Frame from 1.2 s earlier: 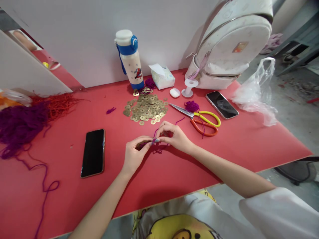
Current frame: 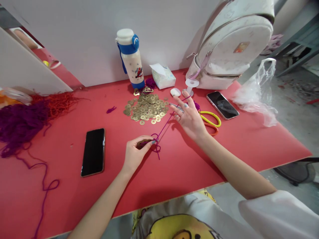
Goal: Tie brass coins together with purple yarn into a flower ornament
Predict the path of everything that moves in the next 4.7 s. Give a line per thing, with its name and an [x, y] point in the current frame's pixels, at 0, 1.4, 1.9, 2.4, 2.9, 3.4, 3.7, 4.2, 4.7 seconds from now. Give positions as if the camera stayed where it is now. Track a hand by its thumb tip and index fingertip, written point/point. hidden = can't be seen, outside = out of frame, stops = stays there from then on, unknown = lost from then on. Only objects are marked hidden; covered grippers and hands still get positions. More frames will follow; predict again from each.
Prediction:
brass coin ornament: [145, 143] [143, 142] [145, 143] [146, 143] [144, 141] [149, 147] [148, 147] [148, 147] [152, 146]
purple yarn strand: [159, 135] [154, 137] [154, 138] [156, 137] [160, 132] [154, 137] [153, 138] [154, 137] [160, 131]
left hand: [153, 141]/[154, 140] [153, 141]/[151, 140] [155, 143]/[151, 143] [155, 144]/[154, 142] [153, 140]/[151, 140] [153, 138]/[151, 139] [149, 137]/[150, 143] [148, 137]/[149, 143] [156, 146]/[158, 148]
right hand: [184, 103]/[180, 93] [150, 151]/[150, 141] [160, 129]/[161, 140] [168, 125]/[167, 137] [173, 114]/[169, 112] [154, 141]/[156, 141] [156, 144]/[154, 146] [153, 144]/[154, 143] [157, 138]/[155, 143]

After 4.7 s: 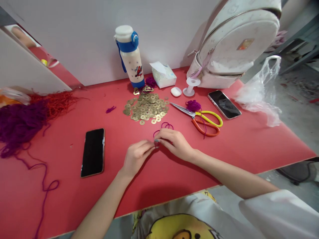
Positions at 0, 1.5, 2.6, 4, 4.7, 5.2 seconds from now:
brass coin ornament: [153, 147] [138, 144] [145, 145] stops
purple yarn strand: [160, 131] [146, 130] [150, 133] [153, 134] [154, 136] [158, 136]
left hand: [156, 147]/[158, 148] [142, 134]/[143, 136] [152, 140]/[155, 141] [153, 143]/[156, 145] [152, 140]/[154, 140] [154, 142]/[156, 142]
right hand: [157, 139]/[155, 144] [167, 124]/[161, 122] [159, 138]/[159, 144] [155, 143]/[156, 141] [158, 136]/[156, 134] [171, 123]/[176, 133]

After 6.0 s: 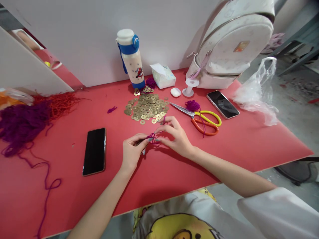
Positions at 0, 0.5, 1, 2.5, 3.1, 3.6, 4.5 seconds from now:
brass coin ornament: [143, 143] [145, 145] [143, 144] [145, 144] [151, 146] [143, 144] [143, 145]
purple yarn strand: [154, 138] [152, 136] [152, 137] [154, 134] [158, 142] [159, 143] [159, 132]
left hand: [151, 139]/[151, 138] [152, 140]/[151, 139] [152, 139]/[148, 138] [149, 136]/[150, 141] [153, 145]/[156, 147] [151, 140]/[153, 142] [152, 141]/[154, 143]
right hand: [156, 138]/[156, 134] [155, 147]/[154, 149] [160, 138]/[152, 139] [152, 146]/[152, 147] [156, 139]/[156, 145] [155, 144]/[152, 132] [175, 113]/[179, 99]

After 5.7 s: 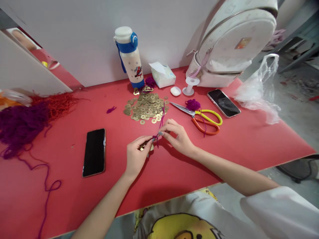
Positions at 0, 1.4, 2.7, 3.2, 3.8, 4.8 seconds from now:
left hand: [153, 139]/[156, 138] [154, 142]/[157, 143] [152, 141]/[154, 138] [151, 139]/[150, 137] [149, 137]/[148, 135] [152, 140]/[151, 140]
right hand: [160, 132]/[159, 137] [155, 140]/[158, 141] [182, 108]/[181, 92] [157, 137]/[157, 138] [160, 133]/[157, 138] [156, 148]/[157, 153]

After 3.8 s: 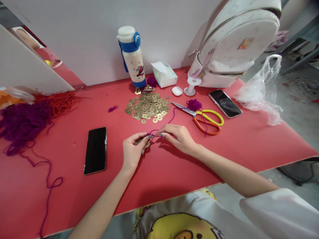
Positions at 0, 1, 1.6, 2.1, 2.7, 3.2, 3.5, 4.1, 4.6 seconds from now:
brass coin ornament: [145, 143] [146, 146] [145, 145] [148, 146] [146, 144] [144, 143] [148, 143] [146, 144] [149, 149]
purple yarn strand: [156, 133] [156, 134] [155, 134] [161, 139] [156, 136] [153, 134] [154, 132] [157, 143] [168, 138]
left hand: [150, 136]/[149, 135] [153, 139]/[152, 139] [154, 139]/[151, 138] [157, 143]/[152, 139] [153, 139]/[154, 138] [149, 136]/[149, 139] [154, 140]/[155, 143] [153, 139]/[155, 141] [158, 146]/[160, 148]
right hand: [161, 132]/[158, 137] [157, 147]/[158, 152] [155, 146]/[152, 144] [162, 131]/[164, 135] [156, 137]/[160, 134] [157, 143]/[156, 144] [159, 139]/[155, 142] [156, 146]/[156, 144] [182, 106]/[173, 114]

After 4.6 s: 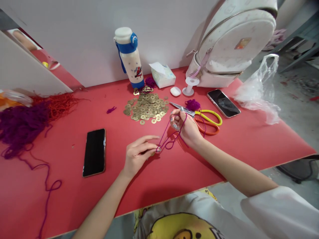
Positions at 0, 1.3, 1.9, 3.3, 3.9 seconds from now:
purple yarn strand: [167, 139] [154, 133] [154, 134] [158, 136] [158, 135]
left hand: [157, 147]/[159, 149] [148, 138]/[147, 139] [146, 137]/[146, 138] [153, 140]/[156, 140] [154, 141]/[156, 141]
right hand: [180, 107]/[171, 115] [151, 149]/[148, 139] [155, 143]/[151, 144] [161, 133]/[161, 142] [161, 132]/[158, 139]

